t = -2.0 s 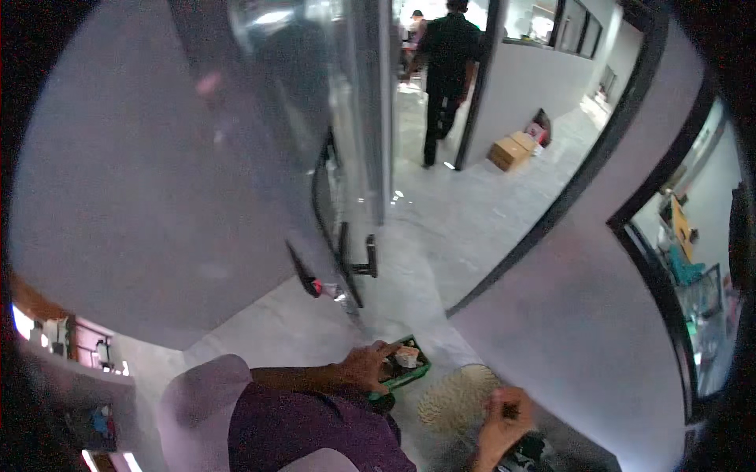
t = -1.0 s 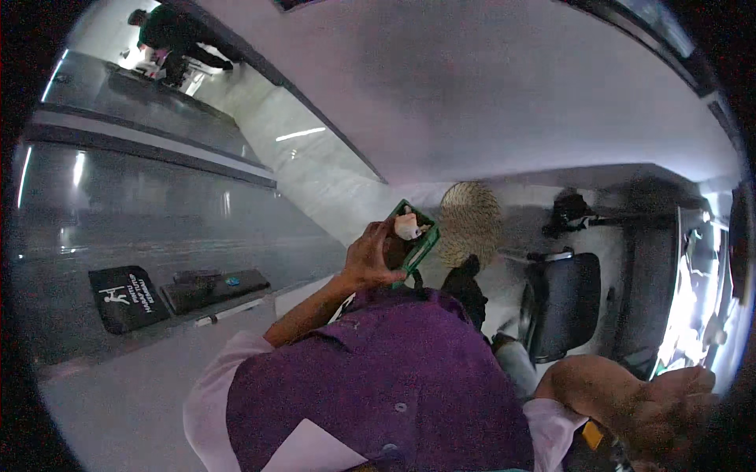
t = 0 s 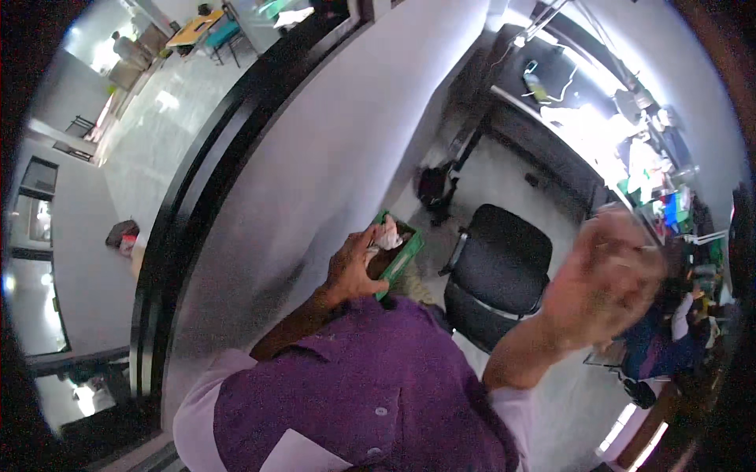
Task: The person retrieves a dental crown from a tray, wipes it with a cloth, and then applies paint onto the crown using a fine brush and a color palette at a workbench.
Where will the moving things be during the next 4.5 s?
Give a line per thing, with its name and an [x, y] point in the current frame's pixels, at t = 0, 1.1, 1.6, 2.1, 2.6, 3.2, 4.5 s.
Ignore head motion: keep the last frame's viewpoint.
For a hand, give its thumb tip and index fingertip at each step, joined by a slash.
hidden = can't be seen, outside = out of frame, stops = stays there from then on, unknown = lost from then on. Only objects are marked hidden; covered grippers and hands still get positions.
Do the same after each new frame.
green plastic tray: [393, 251] [566, 322] [615, 306] [627, 208] [633, 188] stops
white and pink dental model on a metal hinge: [386, 236] [566, 307] [612, 283] [624, 184] [629, 171] [625, 170] [633, 166]
left hand: [384, 281]/[374, 225] [546, 339]/[560, 297] [604, 311]/[606, 275] [623, 214]/[612, 181] [630, 196]/[621, 167] [624, 196]/[617, 165] [634, 177]/[633, 161]
right hand: [630, 253]/[632, 249] [605, 389]/[603, 388] [638, 403]/[636, 403] [654, 345]/[652, 346] [672, 301]/[670, 301] [677, 288]/[676, 287] [672, 272]/[671, 272]

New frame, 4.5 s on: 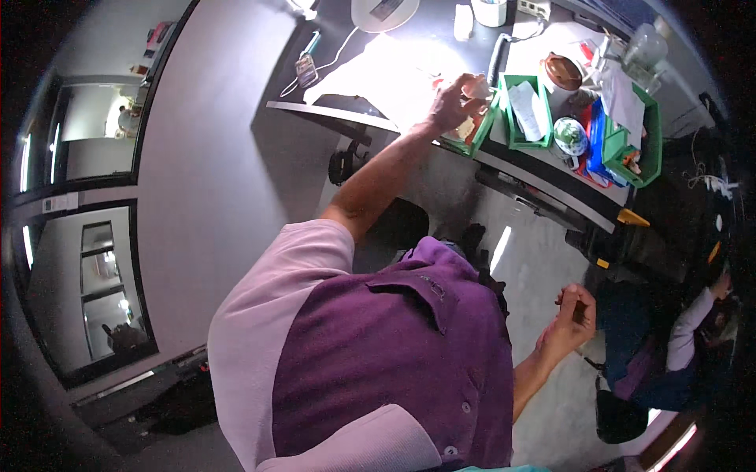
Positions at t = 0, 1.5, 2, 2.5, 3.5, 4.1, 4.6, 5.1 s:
white and pink dental model on a metal hinge: [476, 87] [484, 279] [485, 270] [452, 284] [399, 318] [377, 339] [374, 343] [362, 363]
left hand: [485, 105]/[476, 79] [389, 210]/[387, 153] unknown
right hand: [571, 288]/[571, 287] [495, 252]/[495, 251] [490, 238]/[490, 235] [445, 256]/[442, 252] [391, 316]/[391, 309] [374, 341]/[373, 334] [369, 344]/[366, 338] [360, 360]/[356, 353]

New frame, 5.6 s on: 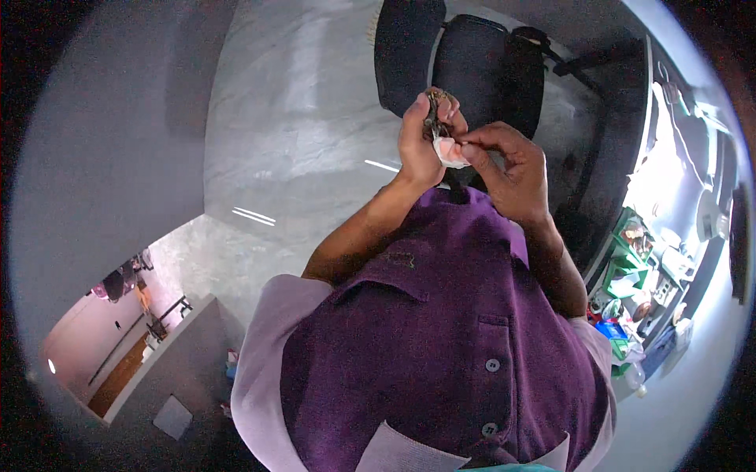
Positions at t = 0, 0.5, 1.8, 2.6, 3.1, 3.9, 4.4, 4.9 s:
white and pink dental model on a metal hinge: [449, 149] [435, 158] [475, 165] [477, 159] [530, 183] [570, 226] [589, 233] [593, 234]
left hand: [418, 93]/[440, 118] [396, 108]/[422, 126] [448, 110]/[464, 131] [441, 104]/[460, 121] [516, 130]/[528, 153] [568, 221]/[571, 214] [574, 231]/[581, 226] [584, 231]/[592, 224]
right hand: [464, 146]/[464, 139] [445, 157]/[448, 146] [489, 161]/[479, 154] [482, 152]/[484, 150] [537, 196]/[545, 181] [576, 226]/[577, 221] [588, 233]/[601, 221] [597, 231]/[603, 217]

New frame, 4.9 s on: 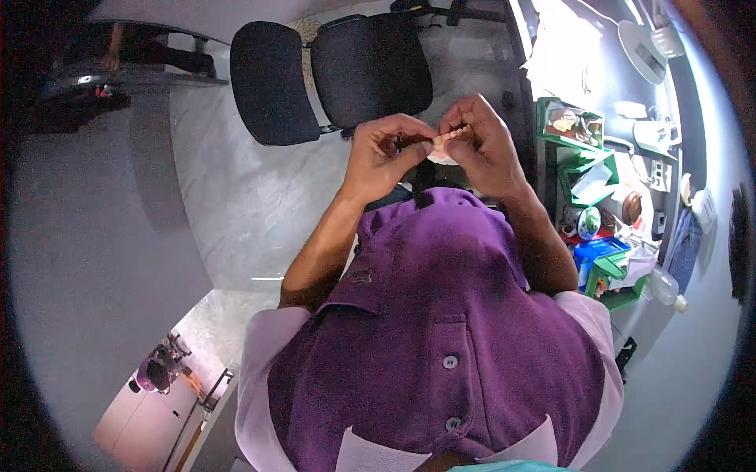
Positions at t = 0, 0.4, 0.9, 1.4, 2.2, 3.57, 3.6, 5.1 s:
white and pink dental model on a metal hinge: [445, 145] [447, 136] [486, 144] [538, 168] [510, 152] [487, 133] [488, 133] [599, 132]
left hand: [427, 149]/[432, 136] [431, 143]/[429, 135] [477, 140]/[480, 131] [529, 160]/[531, 152] [502, 151]/[504, 137] [480, 132]/[479, 128] [482, 135]/[480, 130] [417, 161]/[417, 155]
right hand: [448, 139]/[448, 120] [441, 140]/[448, 113] [487, 147]/[487, 133] [531, 167]/[549, 153] [510, 153]/[509, 139] [482, 134]/[489, 128] [483, 135]/[490, 129] [593, 121]/[602, 126]

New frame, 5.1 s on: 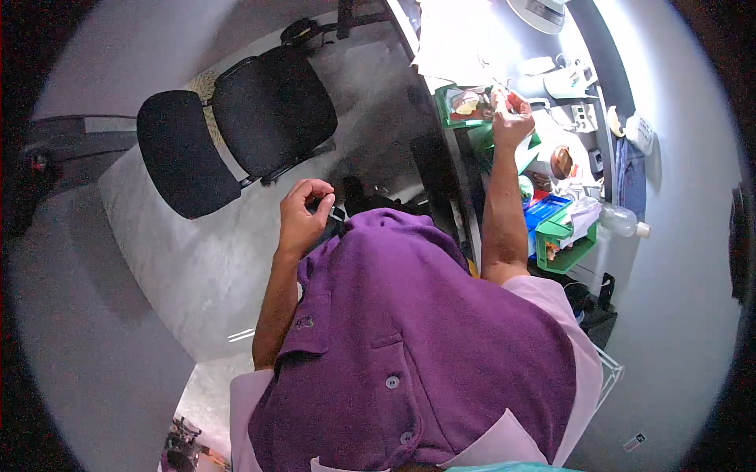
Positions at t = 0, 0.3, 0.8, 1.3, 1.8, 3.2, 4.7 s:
left hand: [330, 195]/[328, 190] [331, 195]/[330, 191] [329, 196]/[328, 190] [338, 195]/[337, 187] [343, 195]/[342, 187] [309, 224]/[308, 216] [169, 369]/[167, 368]
right hand: [498, 92]/[509, 93] [499, 90]/[509, 92] [504, 105]/[514, 95] [508, 111]/[517, 101] [505, 115]/[514, 103] [463, 126]/[472, 121] [151, 387]/[157, 377]

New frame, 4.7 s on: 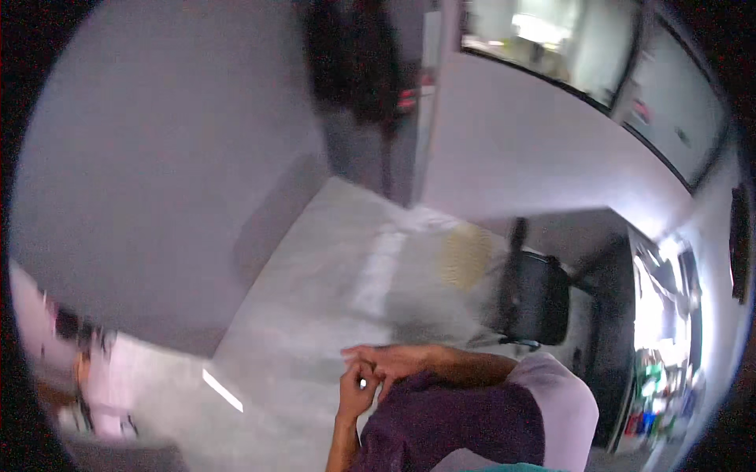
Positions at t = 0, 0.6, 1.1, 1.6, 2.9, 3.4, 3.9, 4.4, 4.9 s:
left hand: [375, 372]/[369, 370] [194, 366]/[191, 361] [136, 356]/[136, 351] [97, 356]/[100, 355] [91, 323]/[93, 320] [94, 328]/[95, 327] [125, 348]/[128, 348] [148, 346]/[153, 346] [190, 326]/[196, 327]
right hand: [369, 361]/[341, 359] [159, 358]/[173, 371] [112, 340]/[118, 354] [81, 345]/[88, 357] [77, 313]/[79, 310] [79, 317]/[81, 316] [102, 336]/[103, 330] [130, 330]/[129, 322] [169, 316]/[176, 303]

